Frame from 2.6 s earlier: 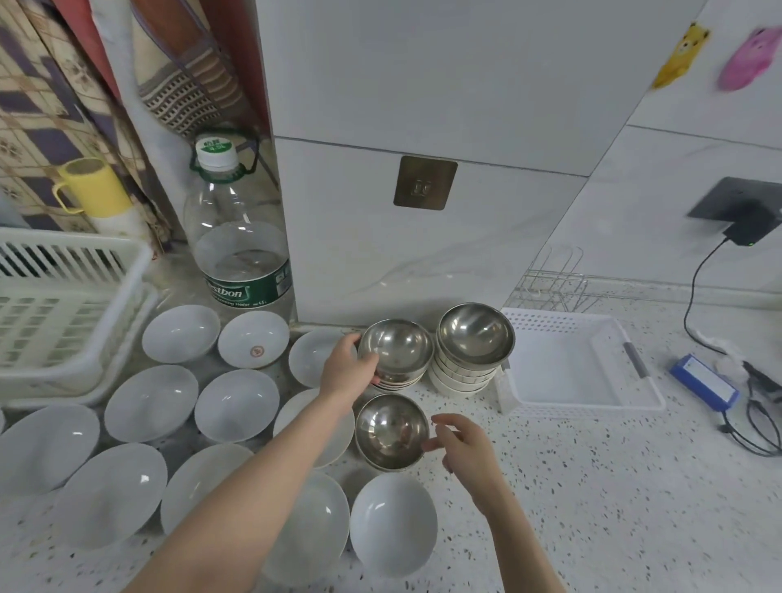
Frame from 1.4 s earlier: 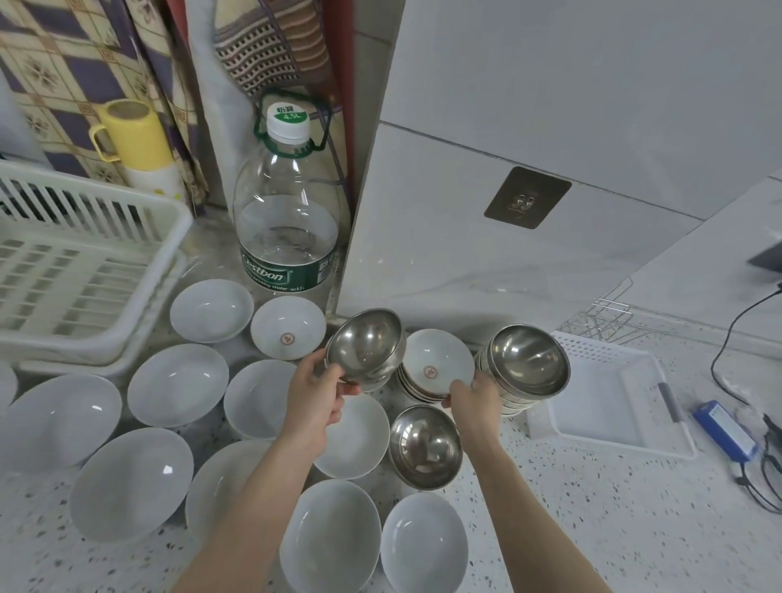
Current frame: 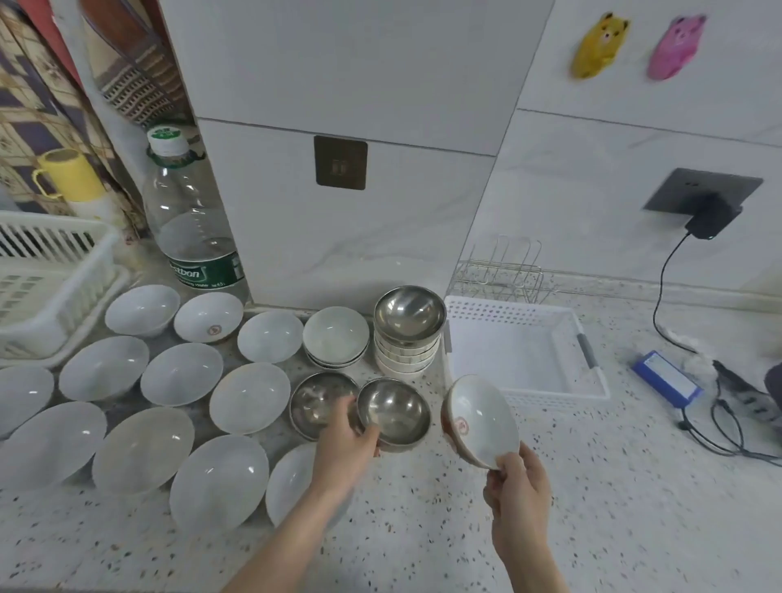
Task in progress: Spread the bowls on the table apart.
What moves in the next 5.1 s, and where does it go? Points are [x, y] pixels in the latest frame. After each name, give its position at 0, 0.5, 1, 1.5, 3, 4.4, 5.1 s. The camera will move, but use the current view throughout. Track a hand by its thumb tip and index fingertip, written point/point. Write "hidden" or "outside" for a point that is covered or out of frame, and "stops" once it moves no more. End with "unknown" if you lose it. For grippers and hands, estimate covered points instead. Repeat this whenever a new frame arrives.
white bowl with red emblem inside: [480, 422] [479, 431] [466, 451] [416, 482] [396, 497] stops
left hand: [374, 423]/[362, 397] [382, 425]/[367, 397] [384, 428]/[358, 397] [340, 436]/[341, 423] [318, 396]/[312, 388] [312, 342]/[317, 314] [309, 335]/[319, 308]
right hand: [499, 465]/[496, 446] [511, 467]/[510, 437] [501, 484]/[499, 454] [449, 506]/[451, 474] [439, 449]/[442, 440] [359, 390]/[355, 392] [355, 386]/[350, 390]

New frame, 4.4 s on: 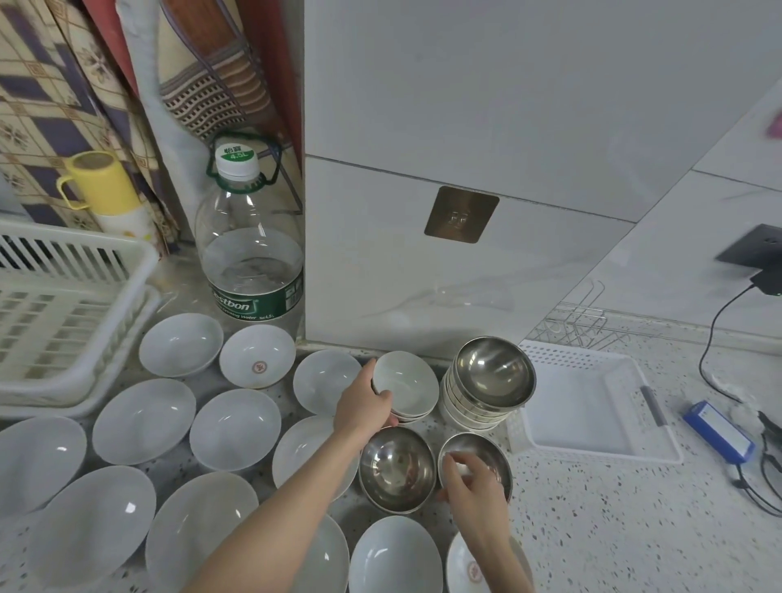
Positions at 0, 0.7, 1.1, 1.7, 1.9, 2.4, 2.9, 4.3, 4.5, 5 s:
white bowl with red print outside: [406, 383] [405, 382] [369, 363] [324, 372] [323, 373] [324, 393] [421, 440] [497, 504] [508, 507] [509, 514]
plain white bowl: hidden hidden [408, 392] [401, 385] [404, 385] [408, 412] [512, 468] [544, 490] [538, 488] [538, 487]
left hand: [381, 394]/[381, 359] [380, 387]/[386, 353] [347, 391]/[343, 354] [313, 399]/[309, 364] [310, 401]/[302, 364] [313, 425]/[302, 387] [416, 480]/[408, 442] [490, 547]/[480, 508] [497, 548]/[491, 506] [499, 557]/[486, 508]
right hand: [445, 459]/[439, 460] [438, 453]/[432, 457] [445, 423]/[434, 436] [417, 420]/[415, 418] [425, 416]/[423, 408] [438, 443]/[432, 406] [550, 496]/[538, 458] [588, 519]/[567, 482] [583, 515]/[565, 479] [576, 510]/[564, 482]

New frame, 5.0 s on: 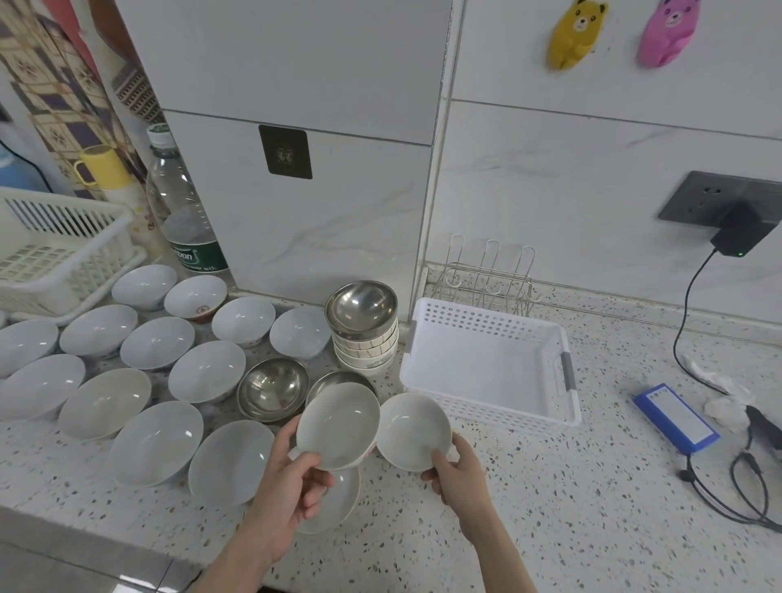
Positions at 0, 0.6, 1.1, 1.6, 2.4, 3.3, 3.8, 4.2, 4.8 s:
white bowl with red print outside: [338, 425] [362, 456] [401, 511] [402, 520] [398, 520] [392, 512] stops
stainless steel bowl: [362, 309] [362, 309] [362, 309] [362, 309] [362, 309] [362, 307] [356, 303] [297, 293] [259, 314]
left hand: [316, 457]/[313, 414] [332, 480]/[336, 428] [371, 521]/[376, 467] [412, 575]/[386, 476] [401, 574]/[387, 475] [344, 324]/[332, 316] [338, 304]/[337, 294] [277, 307]/[284, 312] [238, 329]/[242, 330]
right hand: [434, 450]/[440, 429] [454, 456]/[442, 462] [437, 529]/[423, 533] [438, 539]/[425, 546] [433, 537]/[422, 527] [411, 396]/[399, 405] [398, 381]/[394, 378] [373, 333]/[399, 330] [368, 347]/[376, 321]

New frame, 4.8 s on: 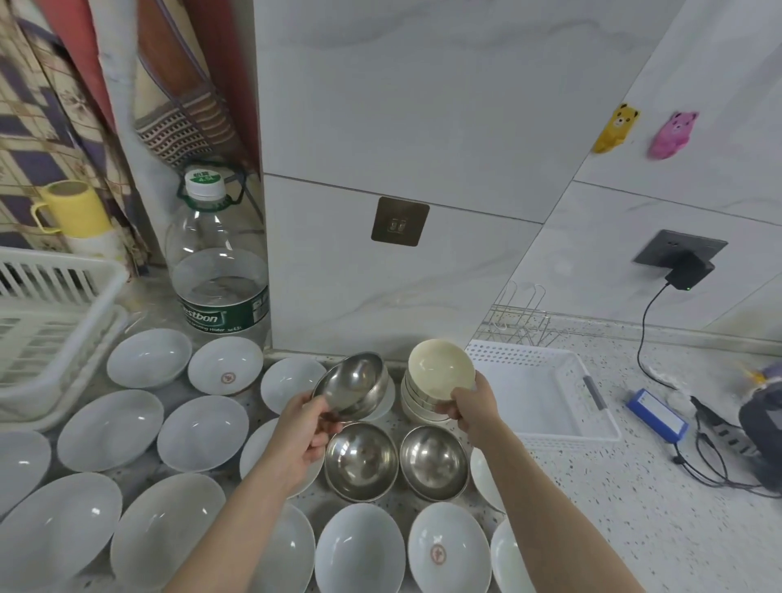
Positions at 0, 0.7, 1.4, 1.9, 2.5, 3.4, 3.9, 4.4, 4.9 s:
stainless steel bowl: [352, 386] [401, 402] [580, 464] [588, 486] [575, 478] stops
cream ceramic bowl: [441, 370] [533, 391] [670, 485] [672, 481] [662, 489] [660, 499] [670, 548] [636, 574] [634, 574]
left hand: [332, 406]/[337, 407] [378, 424]/[381, 422] [551, 478]/[544, 454] [572, 490]/[543, 464] [558, 490]/[526, 453] [568, 498]/[524, 458] [626, 547]/[599, 512] [576, 563]/[569, 538] [566, 559]/[542, 505]
right hand: [462, 403]/[454, 374] [540, 431]/[537, 405] [681, 523]/[678, 486] [680, 518]/[671, 481] [669, 525]/[663, 485] [664, 533]/[656, 493] [672, 575]/[649, 515] outside/[616, 539] [633, 586]/[615, 538]

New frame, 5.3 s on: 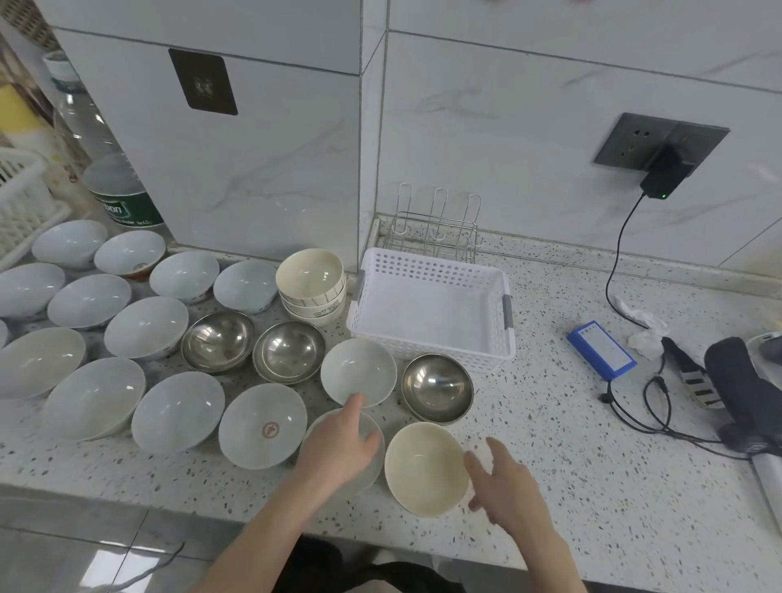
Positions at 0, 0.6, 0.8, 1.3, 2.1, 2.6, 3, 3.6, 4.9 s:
cream ceramic bowl: [310, 276] [310, 276] [310, 276] [311, 277] [230, 264] [209, 280] [246, 294] [394, 365] [426, 387]
off-white ceramic bowl: hidden hidden hidden hidden [314, 285] [313, 286] [356, 287] [529, 408] [512, 398]
left hand: [375, 421]/[365, 388] [282, 310]/[276, 308] [284, 297]/[273, 296] [285, 288]/[297, 266] [210, 290]/[214, 262] [183, 304]/[194, 280] [223, 319]/[233, 294] [363, 387]/[371, 345] [396, 411]/[408, 372]
right hand: [467, 449]/[486, 429] [393, 331]/[398, 324] [361, 310]/[367, 307] [344, 318]/[352, 316] [324, 298]/[350, 287] [328, 303]/[336, 283] [367, 326]/[361, 311] [535, 450]/[555, 420] [527, 421]/[549, 416]

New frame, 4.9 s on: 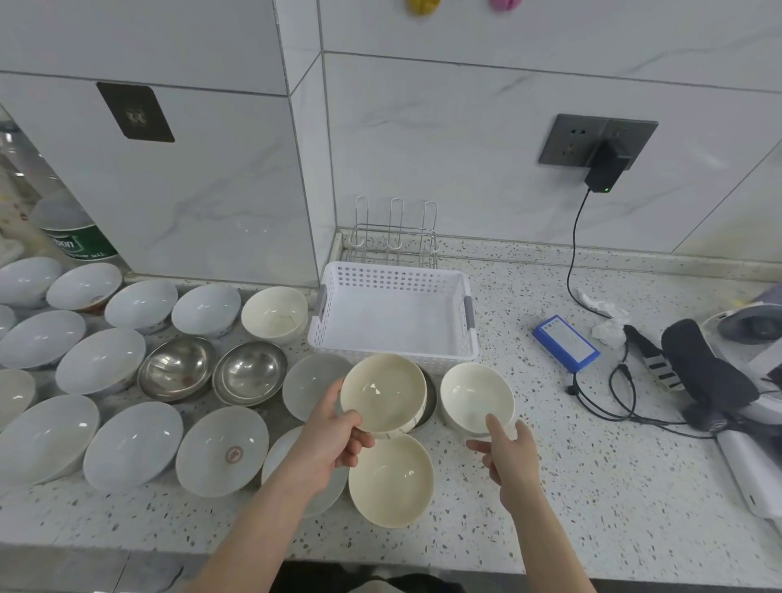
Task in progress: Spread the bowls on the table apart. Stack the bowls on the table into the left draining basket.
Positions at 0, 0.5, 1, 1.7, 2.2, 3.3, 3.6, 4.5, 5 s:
cream ceramic bowl: [384, 395] [434, 421] [488, 469] [490, 489] [481, 480] [472, 481] [472, 481] hidden hidden
left hand: [355, 422]/[364, 381] [398, 437]/[398, 384] [453, 493]/[439, 443] [423, 510]/[409, 519] [439, 518]/[413, 510] [377, 453]/[378, 439] [270, 420]/[274, 418] outside outside
right hand: [491, 420]/[515, 413] [479, 419]/[467, 419] [520, 499]/[507, 484] [520, 519]/[514, 499] [510, 508]/[505, 487] [493, 437]/[500, 426] [359, 405]/[355, 395] outside outside

